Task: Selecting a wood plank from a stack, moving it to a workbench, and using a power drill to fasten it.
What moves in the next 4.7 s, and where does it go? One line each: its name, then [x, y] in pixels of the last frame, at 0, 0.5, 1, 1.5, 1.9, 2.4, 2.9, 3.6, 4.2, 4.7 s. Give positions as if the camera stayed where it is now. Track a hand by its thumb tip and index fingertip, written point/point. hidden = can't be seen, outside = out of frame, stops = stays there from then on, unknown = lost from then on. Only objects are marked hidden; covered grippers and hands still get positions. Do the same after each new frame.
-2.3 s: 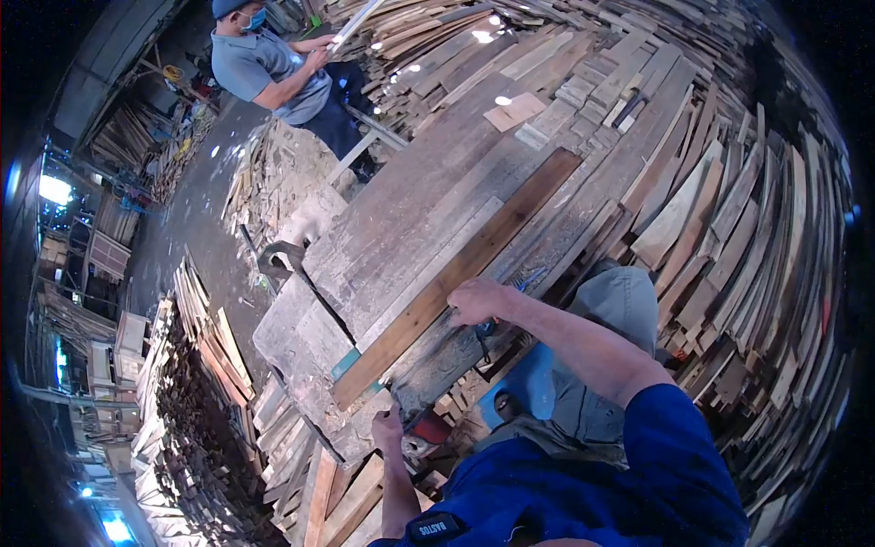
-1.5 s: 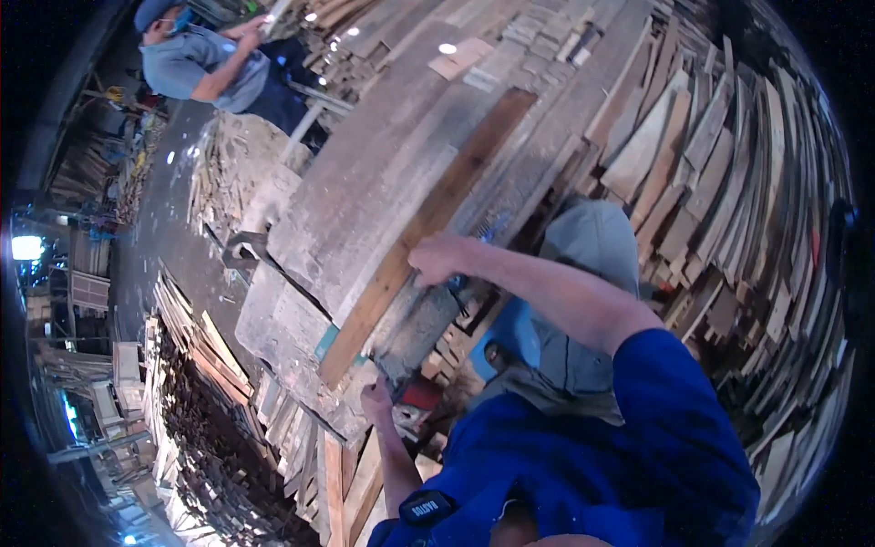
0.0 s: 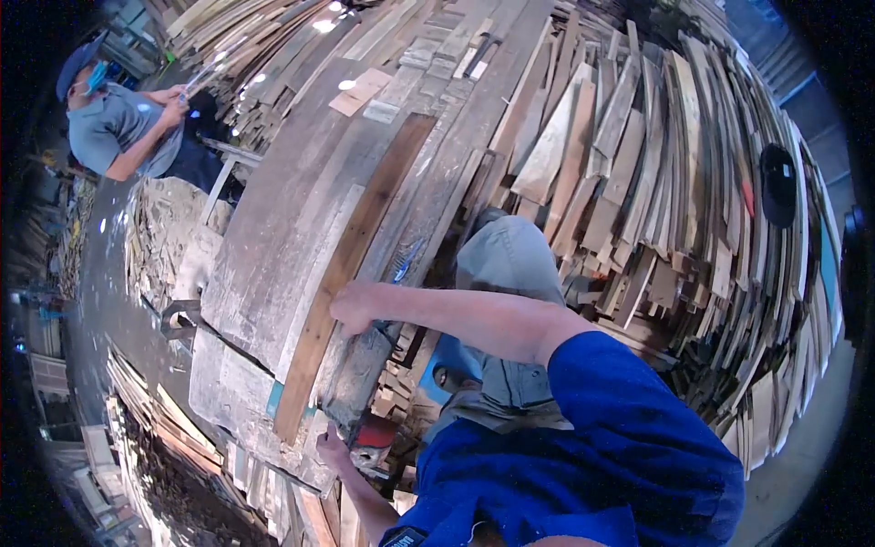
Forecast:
long brown wooden plank: [340, 272] [340, 272] [340, 272] [333, 288] [338, 283] [336, 280] [387, 310] [524, 242] [519, 88] [253, 493]
left hand: [329, 427]/[331, 439] [331, 428]/[333, 439] [330, 429]/[333, 440] [318, 336]/[294, 337] [331, 323]/[297, 324] [315, 333]/[302, 344] [294, 396]/[274, 408] [335, 306]/[330, 298] [378, 364]/[376, 368] [401, 465]/[369, 464]
right hand: [347, 336]/[347, 323] [349, 339]/[353, 320] [349, 337]/[352, 318] [389, 343]/[395, 326] [414, 340]/[421, 326] [415, 343]/[421, 325] [443, 303]/[441, 234] [578, 288]/[578, 301] [545, 167]/[538, 179] [273, 533]/[281, 522]

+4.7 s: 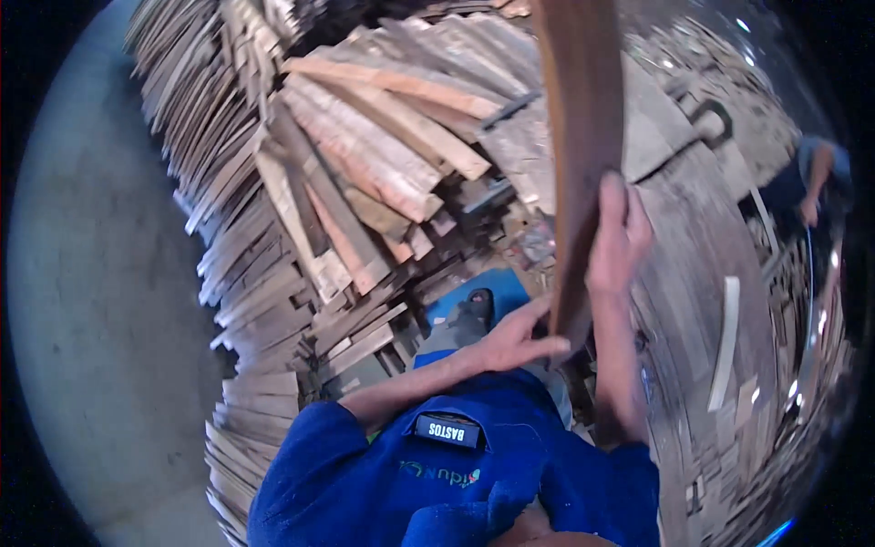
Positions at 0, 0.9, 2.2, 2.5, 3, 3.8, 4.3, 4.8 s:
left hand: [567, 347]/[572, 301] [556, 189]/[549, 172] [551, 224]/[536, 211] [539, 216]/[525, 204] [558, 228]/[544, 212] [569, 236]/[551, 220] [549, 226]/[529, 213] [555, 227]/[531, 220]
right hand: [614, 178]/[599, 179] [594, 462]/[585, 461] [572, 454]/[569, 447] [571, 437]/[563, 435] [590, 449]/[582, 446] [652, 420]/[658, 433] [637, 410]/[655, 424] [629, 410]/[651, 426]

